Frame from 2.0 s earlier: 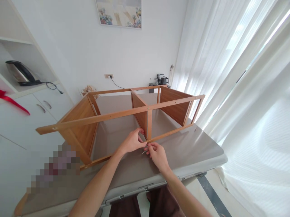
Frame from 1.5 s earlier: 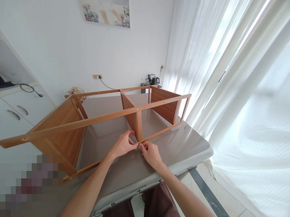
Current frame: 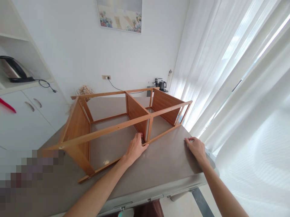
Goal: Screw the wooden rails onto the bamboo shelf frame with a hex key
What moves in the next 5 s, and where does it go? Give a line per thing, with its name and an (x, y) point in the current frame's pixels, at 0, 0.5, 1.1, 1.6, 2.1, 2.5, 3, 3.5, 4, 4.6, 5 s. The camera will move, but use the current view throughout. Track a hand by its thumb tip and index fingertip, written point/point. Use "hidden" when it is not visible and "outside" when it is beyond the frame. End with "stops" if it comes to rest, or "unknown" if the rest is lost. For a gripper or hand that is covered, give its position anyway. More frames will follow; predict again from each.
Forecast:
left hand: (147, 144)/(143, 136) (146, 145)/(143, 137) (123, 176)/(125, 170) (87, 179)/(83, 175) (84, 181)/(84, 169) (83, 181)/(85, 168) (81, 182)/(84, 168) (81, 180)/(84, 168) (83, 180)/(85, 167) (82, 179)/(85, 167) (82, 179)/(84, 164)
right hand: (187, 139)/(189, 140) (186, 141)/(187, 142) (129, 168)/(132, 171) (99, 173)/(101, 177) (98, 181)/(99, 184) (91, 186)/(94, 191) (87, 184)/(88, 189) (88, 183)/(87, 187) (88, 181)/(87, 184) (87, 179)/(87, 184) (87, 179)/(88, 181)

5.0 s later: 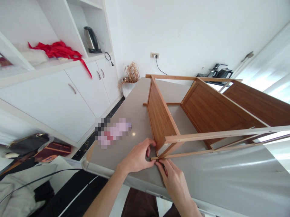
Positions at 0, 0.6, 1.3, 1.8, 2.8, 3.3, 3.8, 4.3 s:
small metal hex key: hidden (157, 161) (162, 168) (157, 164) stops
right hand: (160, 164)/(158, 165) (161, 164)/(159, 165) (166, 173)/(163, 174) (164, 173)/(157, 171) (165, 170)/(159, 170) (164, 171)/(158, 171) (165, 171)/(158, 171) (164, 173)/(155, 169)

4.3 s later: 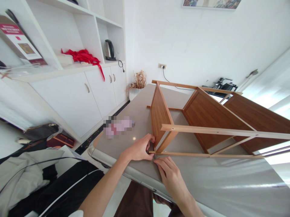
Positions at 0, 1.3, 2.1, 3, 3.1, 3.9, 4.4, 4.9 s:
right hand: (160, 165)/(152, 161) (161, 163)/(158, 163) stops

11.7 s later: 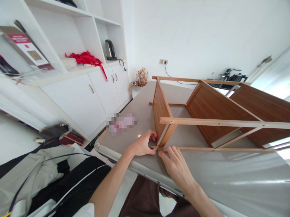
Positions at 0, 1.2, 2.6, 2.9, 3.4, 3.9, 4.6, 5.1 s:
right hand: (164, 156)/(160, 156) (163, 156)/(160, 156) (163, 157)/(160, 158) (162, 156)/(160, 158) (162, 156)/(160, 157) (165, 161)/(161, 161) (164, 157)/(160, 157) (162, 156)/(159, 156)

